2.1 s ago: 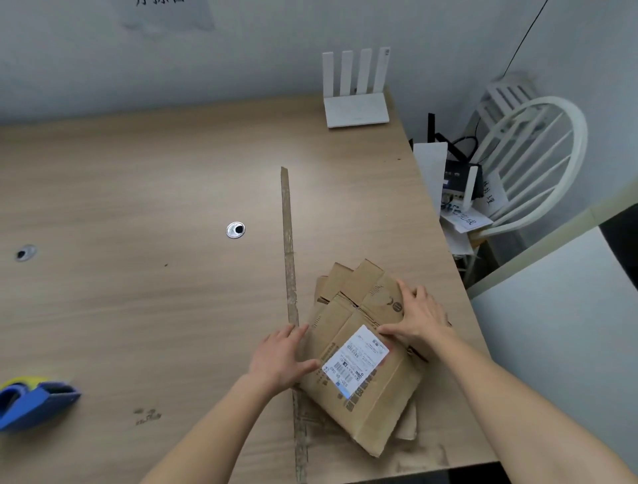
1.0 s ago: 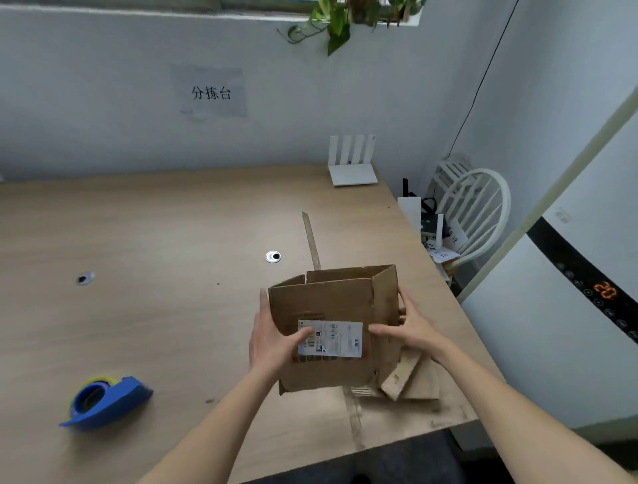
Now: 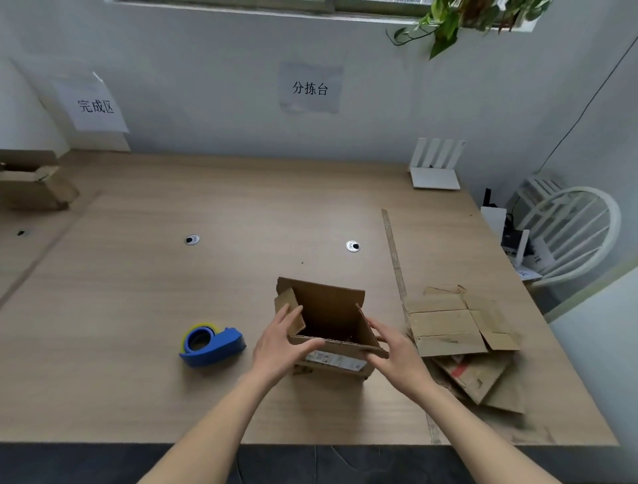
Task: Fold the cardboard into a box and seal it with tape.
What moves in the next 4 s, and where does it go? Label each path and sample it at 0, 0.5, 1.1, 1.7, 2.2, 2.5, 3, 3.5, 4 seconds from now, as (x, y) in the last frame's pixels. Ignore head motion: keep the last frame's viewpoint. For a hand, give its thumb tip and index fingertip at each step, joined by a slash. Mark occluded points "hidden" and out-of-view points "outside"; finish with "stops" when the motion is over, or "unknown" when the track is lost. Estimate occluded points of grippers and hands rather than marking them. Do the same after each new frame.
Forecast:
cardboard box with white shipping label: (327, 331) (315, 327) (307, 325) (305, 325) (305, 325) (305, 326) (283, 328) (292, 329) (292, 328)
blue tape dispenser: (211, 345) (211, 345) (211, 345) (211, 345) (211, 343) (215, 347) (242, 297) (264, 323) (269, 323)
left hand: (325, 338)/(302, 303) (284, 328)/(274, 303) (285, 329)/(278, 306) (281, 329)/(275, 305) (235, 342)/(220, 314) (228, 344)/(219, 323) (248, 287)/(245, 264) (289, 297)/(283, 294) (296, 296)/(288, 298)
right hand: (363, 354)/(364, 314) (348, 333)/(355, 307) (338, 327)/(339, 308) (332, 325)/(337, 304) (332, 327)/(337, 305) (332, 330)/(336, 308) (315, 322)/(321, 304) (307, 319)/(314, 307) (309, 294)/(296, 306)

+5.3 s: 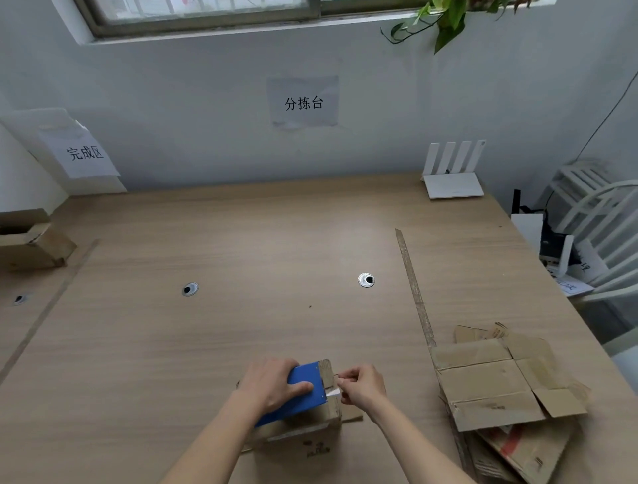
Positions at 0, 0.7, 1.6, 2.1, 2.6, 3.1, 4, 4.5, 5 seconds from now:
cardboard box with white shipping label: (304, 415) (303, 417) (291, 403) (290, 403) (291, 402) (286, 381) (279, 378) stops
blue tape dispenser: (289, 393) (292, 390) (178, 437) (189, 433) (173, 416) (164, 423) (164, 423) (173, 413) (145, 391)
left hand: (314, 381)/(295, 376) (316, 379)/(302, 369) (206, 422)/(206, 410) (215, 418)/(203, 415) (187, 418)/(188, 385) (225, 404)/(217, 382) (249, 395)/(241, 366) (196, 410)/(185, 387) (167, 403)/(169, 369)
right hand: (339, 379)/(340, 380) (323, 380)/(333, 379) (324, 379)/(329, 374) (321, 381)/(326, 377) (322, 379)/(330, 367) (315, 393)/(323, 376) (272, 419)/(278, 375) (270, 397)/(277, 362) (198, 376)/(184, 373)

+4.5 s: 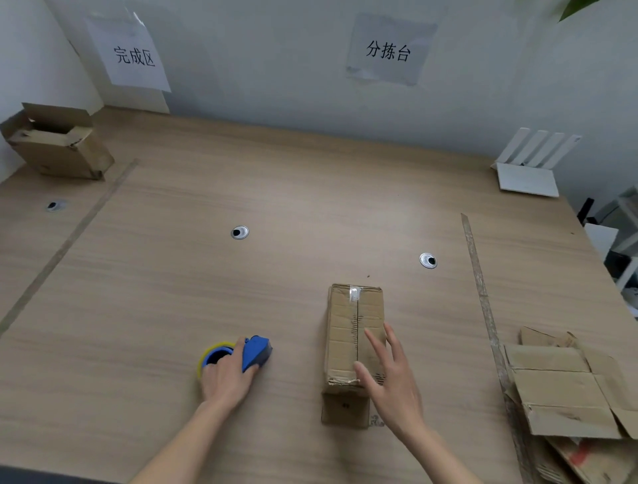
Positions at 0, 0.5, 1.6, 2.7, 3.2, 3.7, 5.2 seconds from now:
cardboard box with white shipping label: (354, 344) (354, 344) (354, 344) (354, 341) (349, 338) (351, 336) (382, 360)
blue tape dispenser: (235, 358) (243, 335) (276, 370) (280, 371) (277, 371) (272, 354) (262, 359)
left hand: (254, 360)/(242, 334) (251, 351)/(258, 315) (304, 363)/(302, 340) (308, 365)/(304, 341) (303, 368)/(303, 346) (285, 357)/(289, 327) (351, 366)/(357, 318)
right hand: (355, 364)/(365, 329) (286, 328)/(269, 322) (403, 379)/(403, 386) (338, 366)/(395, 343) (335, 367)/(390, 338) (323, 370)/(391, 341) (409, 422)/(407, 344)

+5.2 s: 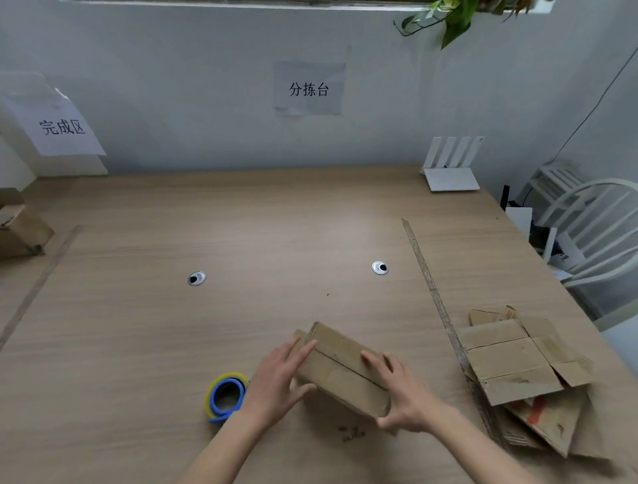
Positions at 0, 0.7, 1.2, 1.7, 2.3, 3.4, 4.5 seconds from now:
cardboard box with white shipping label: (344, 371) (354, 355) (344, 356) (343, 356) (343, 356) (343, 356) (335, 353)
blue tape dispenser: (227, 398) (227, 398) (227, 398) (250, 390) (241, 356) (290, 385) (287, 394)
left hand: (316, 385)/(313, 338) (352, 382)/(338, 345) (310, 372)/(295, 344) (270, 401)/(263, 368) (259, 375)/(259, 336) (312, 376)/(308, 359) (305, 389)/(294, 377)
right hand: (377, 424)/(364, 350) (362, 382)/(362, 351) (355, 377)/(357, 344) (356, 372)/(352, 344) (278, 353)/(267, 348) (379, 384)/(375, 380) (333, 379)/(369, 341)

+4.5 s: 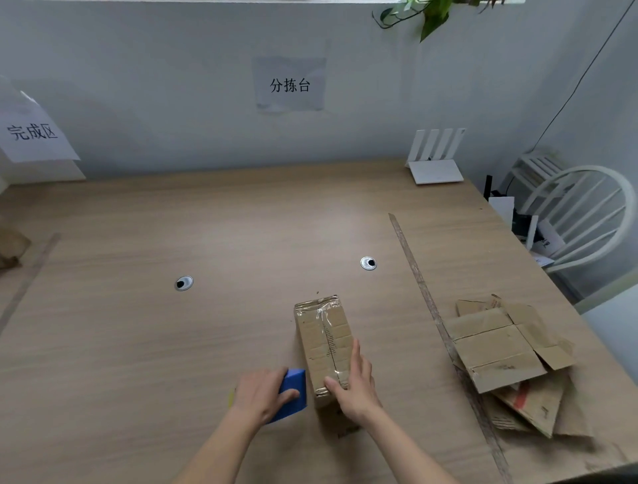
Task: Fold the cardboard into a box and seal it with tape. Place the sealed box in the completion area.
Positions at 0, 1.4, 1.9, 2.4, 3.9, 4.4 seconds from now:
cardboard box with white shipping label: (326, 351) (329, 225) (329, 205) (313, 201) outside outside
left hand: (297, 389)/(286, 377) (284, 240)/(304, 249) (286, 208)/(292, 204) (296, 223)/(275, 210) outside outside
right hand: (325, 377)/(358, 338) (371, 205)/(348, 236) (351, 238)/(354, 196) (342, 213)/(378, 131) outside outside

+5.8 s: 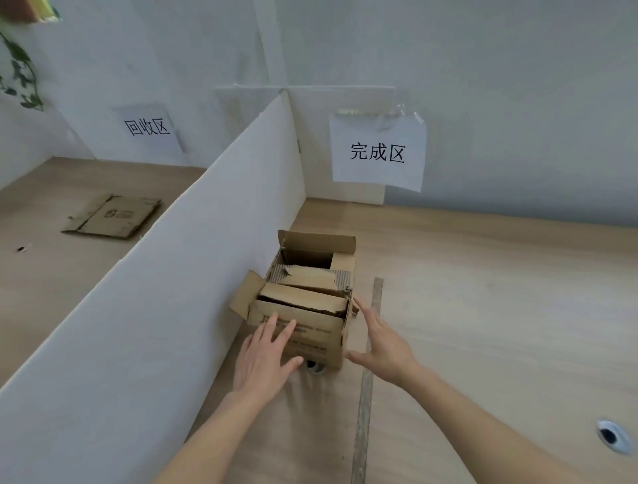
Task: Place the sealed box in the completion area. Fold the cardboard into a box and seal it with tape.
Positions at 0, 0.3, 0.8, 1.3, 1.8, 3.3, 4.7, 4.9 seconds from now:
cardboard box with white shipping label: (297, 321) (300, 303) stops
left hand: (303, 353)/(291, 314) (329, 359)/(310, 311) unknown
right hand: (340, 351)/(355, 291) (368, 357)/(384, 299) unknown

